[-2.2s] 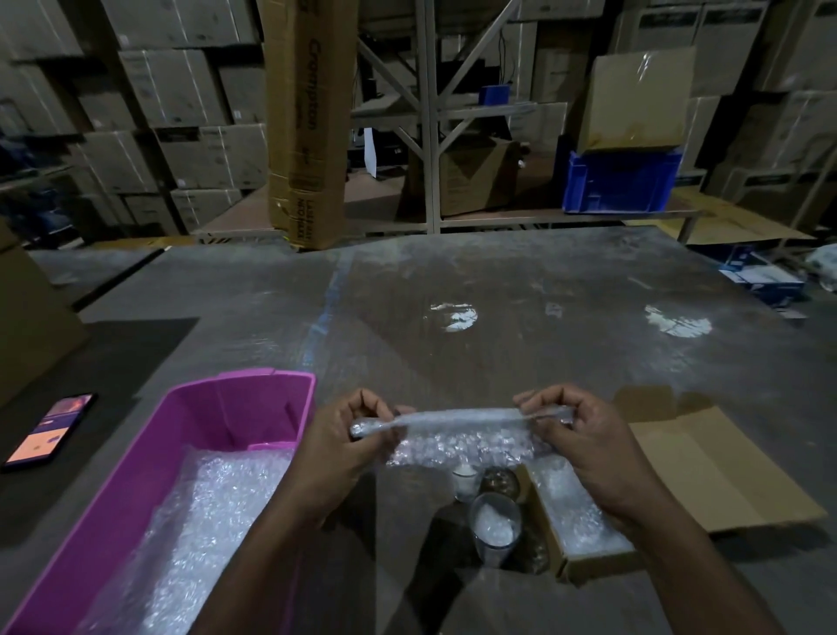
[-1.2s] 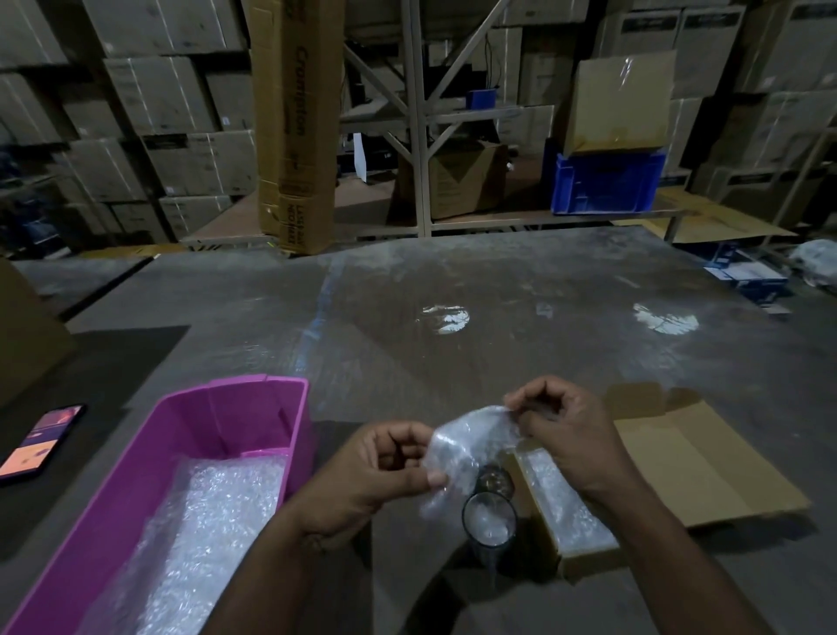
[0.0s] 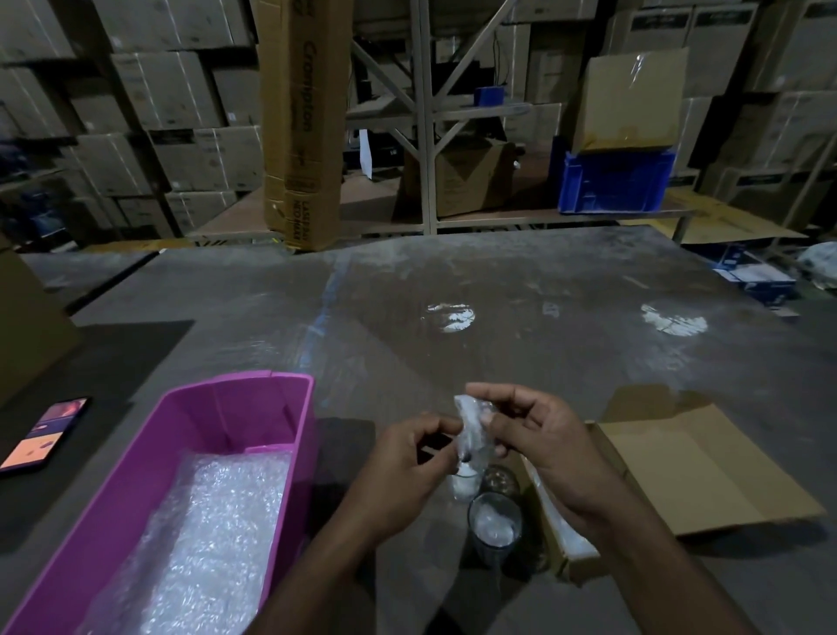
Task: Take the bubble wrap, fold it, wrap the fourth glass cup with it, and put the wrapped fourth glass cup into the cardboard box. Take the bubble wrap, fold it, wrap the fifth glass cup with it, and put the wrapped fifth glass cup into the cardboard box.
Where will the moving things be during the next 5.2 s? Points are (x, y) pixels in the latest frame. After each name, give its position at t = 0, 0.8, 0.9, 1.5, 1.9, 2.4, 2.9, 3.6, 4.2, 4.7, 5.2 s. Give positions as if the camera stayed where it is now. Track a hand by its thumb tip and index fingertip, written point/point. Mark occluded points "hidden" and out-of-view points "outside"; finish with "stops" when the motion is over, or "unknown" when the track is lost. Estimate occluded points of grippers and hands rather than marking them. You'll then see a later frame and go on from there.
small bubble wrap piece: (472, 429) (457, 432) (456, 432) (454, 429) (462, 428) (462, 470) (457, 468) (458, 470) (461, 475) (462, 484) (462, 484)
left hand: (467, 440)/(478, 440) (443, 441)/(439, 426) (438, 439)/(430, 411) (449, 434)/(438, 433) (449, 431)/(444, 416) (454, 477)/(438, 430) (472, 487)/(449, 427) (470, 489)/(442, 431) (467, 490)/(436, 424) (315, 470)/(332, 461) (213, 571)/(184, 530)
right hand: (480, 419)/(467, 391) (471, 441)/(462, 415) (456, 445)/(456, 414) (459, 439)/(456, 405) (469, 426)/(464, 411) (468, 467)/(463, 472) (474, 465)/(458, 466) (491, 489)/(481, 491) (505, 469)/(468, 458) (399, 433)/(354, 426) (233, 555)/(207, 554)

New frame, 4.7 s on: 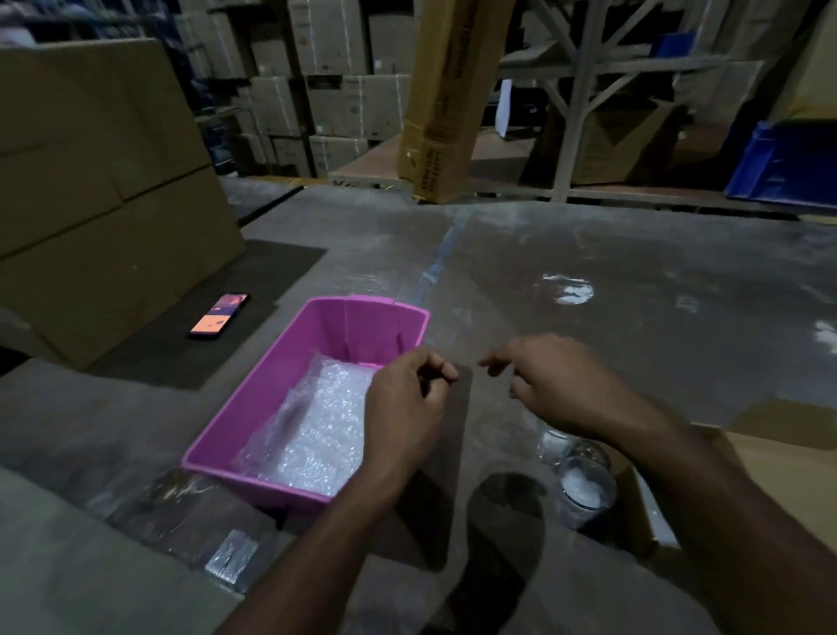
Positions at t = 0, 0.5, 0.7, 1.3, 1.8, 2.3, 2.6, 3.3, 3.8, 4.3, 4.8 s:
long bubble wrap sheet: (320, 426) (320, 426) (332, 420) (313, 417) (283, 394) (384, 380) (456, 424) (650, 420) (653, 452) (613, 452) (594, 447)
left hand: (434, 383)/(452, 379) (334, 443)/(315, 407) (318, 475)/(310, 404) (312, 398)/(308, 394) (278, 315)/(302, 316) (341, 332)/(345, 327) (412, 339)/(418, 347) (567, 345)/(572, 301) (649, 344)/(648, 283) (572, 341)/(578, 283) (545, 320)/(548, 303)
right hand: (516, 371)/(475, 355) (359, 430)/(338, 424) (356, 454)/(360, 454) (336, 451)/(348, 415) (350, 396)/(342, 393) (475, 344)/(507, 340) (517, 416)/(564, 401) (779, 380)/(831, 363) (801, 403)/(808, 367) (728, 382)/(728, 343) (687, 359)/(713, 361)

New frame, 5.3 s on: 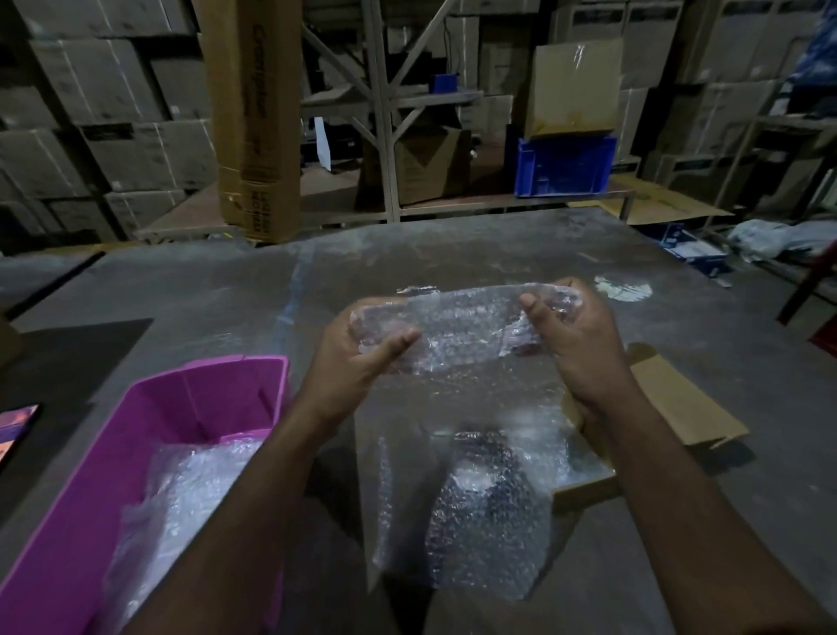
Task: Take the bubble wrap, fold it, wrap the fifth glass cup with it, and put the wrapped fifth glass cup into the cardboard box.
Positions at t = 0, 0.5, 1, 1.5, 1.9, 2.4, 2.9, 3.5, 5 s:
long bubble wrap sheet: (464, 419) (442, 417) (453, 422) (439, 421) (439, 424) (441, 410) stops
left hand: (413, 332)/(404, 312) (386, 336)/(387, 322) (374, 352)/(393, 342) (389, 349)/(391, 323) (387, 355)/(369, 345) (378, 343)/(397, 329) (388, 350)/(383, 316) (383, 341)/(387, 332) (387, 361)/(394, 332)
right hand: (526, 294)/(532, 299) (517, 341)/(502, 322) (512, 339)/(502, 340) (501, 341)/(494, 333) (499, 347)/(511, 336) (504, 336)/(488, 322) (495, 342)/(500, 324) (506, 331)/(499, 320) (508, 345)/(505, 334)

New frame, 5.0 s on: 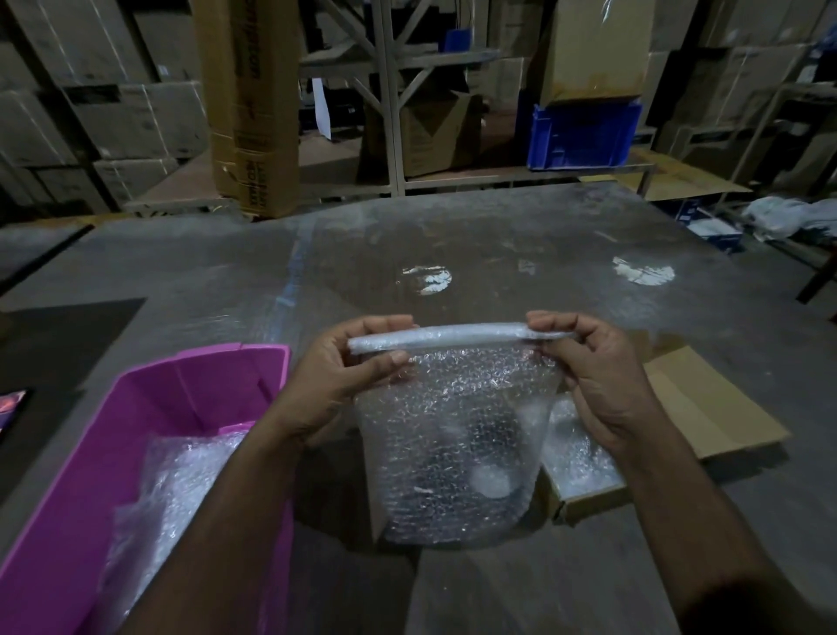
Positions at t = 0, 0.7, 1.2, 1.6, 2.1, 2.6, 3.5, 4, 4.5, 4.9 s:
long bubble wrap sheet: (458, 412) (459, 396) (463, 395) (463, 396) (462, 396) (462, 390) (460, 390) (454, 372) (454, 357) (462, 353)
left hand: (402, 360)/(410, 326) (404, 343)/(399, 334) (412, 359)/(409, 319) (407, 353)/(411, 335) (406, 362)/(406, 322) (405, 357)/(405, 333) (397, 348)/(405, 335) (404, 351)/(387, 307) (395, 345)/(401, 330) (407, 367)/(398, 315)
right hand: (537, 341)/(537, 330) (531, 332)/(538, 321) (541, 330)/(536, 323) (537, 335)/(543, 300) (532, 336)/(526, 324) (532, 340)/(532, 307) (527, 350)/(529, 332) (524, 344)/(528, 306) (526, 354)/(518, 334) (524, 354)/(528, 317)

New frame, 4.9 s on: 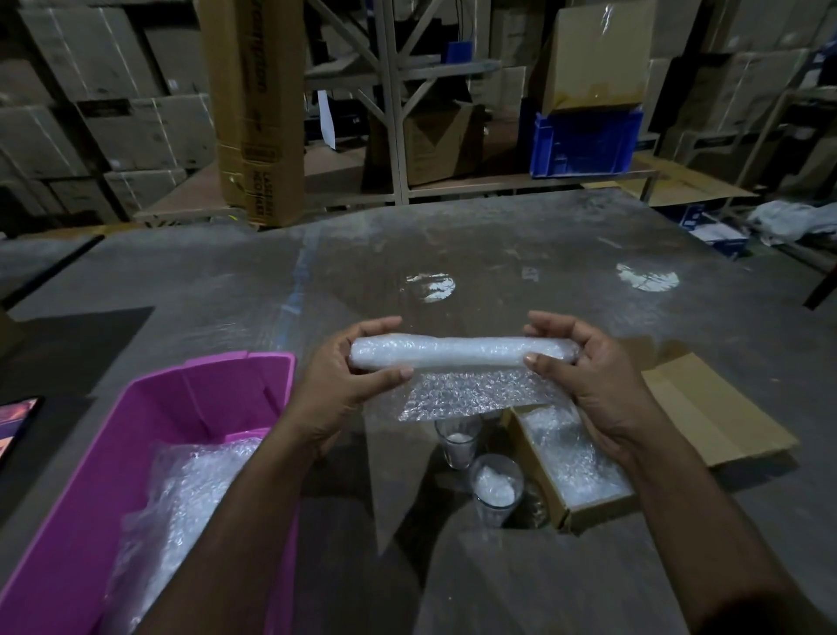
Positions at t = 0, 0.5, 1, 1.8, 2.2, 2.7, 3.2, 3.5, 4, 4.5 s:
long bubble wrap sheet: (464, 361) (459, 357) (461, 353) (478, 370) (491, 369) (437, 344) (466, 370) (478, 360) (471, 363) (473, 387)
left hand: (410, 376)/(401, 324) (400, 368)/(399, 344) (406, 372)/(403, 337) (443, 409)/(448, 410) (451, 418)/(467, 407) (431, 334)/(428, 316) (437, 377)/(447, 365) (446, 373)/(468, 370) (474, 385)/(470, 386) (465, 371)/(480, 380)
right hand: (526, 362)/(530, 325) (529, 363)/(528, 346) (523, 358)/(526, 327) (531, 341)/(530, 329) (528, 342)/(535, 307) (458, 409)/(441, 401) (476, 362)/(474, 353) (483, 367)/(477, 329) (479, 343)/(475, 353) (481, 349)/(471, 349)

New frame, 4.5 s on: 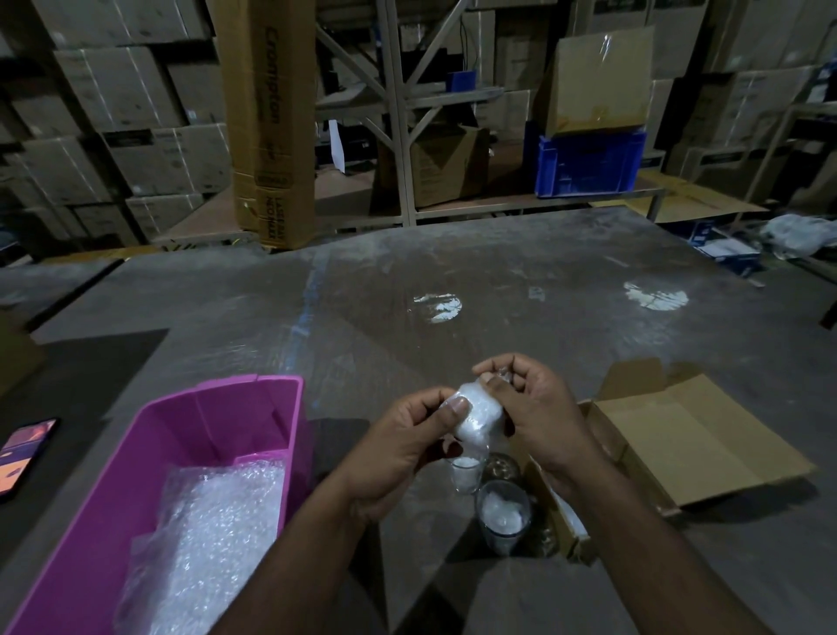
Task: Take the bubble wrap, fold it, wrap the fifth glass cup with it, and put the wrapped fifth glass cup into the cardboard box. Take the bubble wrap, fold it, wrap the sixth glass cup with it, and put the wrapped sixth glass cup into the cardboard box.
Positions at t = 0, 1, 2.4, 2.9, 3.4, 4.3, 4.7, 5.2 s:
long bubble wrap sheet: (476, 414) (479, 411) (463, 453) (462, 448) (462, 457) stops
bubble wrap sheet: (203, 546) (203, 546) (203, 546) (203, 546) (203, 546) (203, 546) outside outside
left hand: (468, 398)/(483, 405) (436, 423)/(427, 403) (440, 482)/(463, 458) (449, 473)/(463, 457) (442, 457)/(438, 430) (157, 543)/(149, 510) (134, 558)/(141, 519) (98, 581)/(156, 508)
right hand: (484, 374)/(475, 375) (474, 423)/(474, 389) (512, 475)/(479, 458) (497, 468)/(467, 464) (515, 447)/(473, 435) (212, 580)/(196, 587) (204, 618)/(216, 601) (223, 524)/(215, 534)

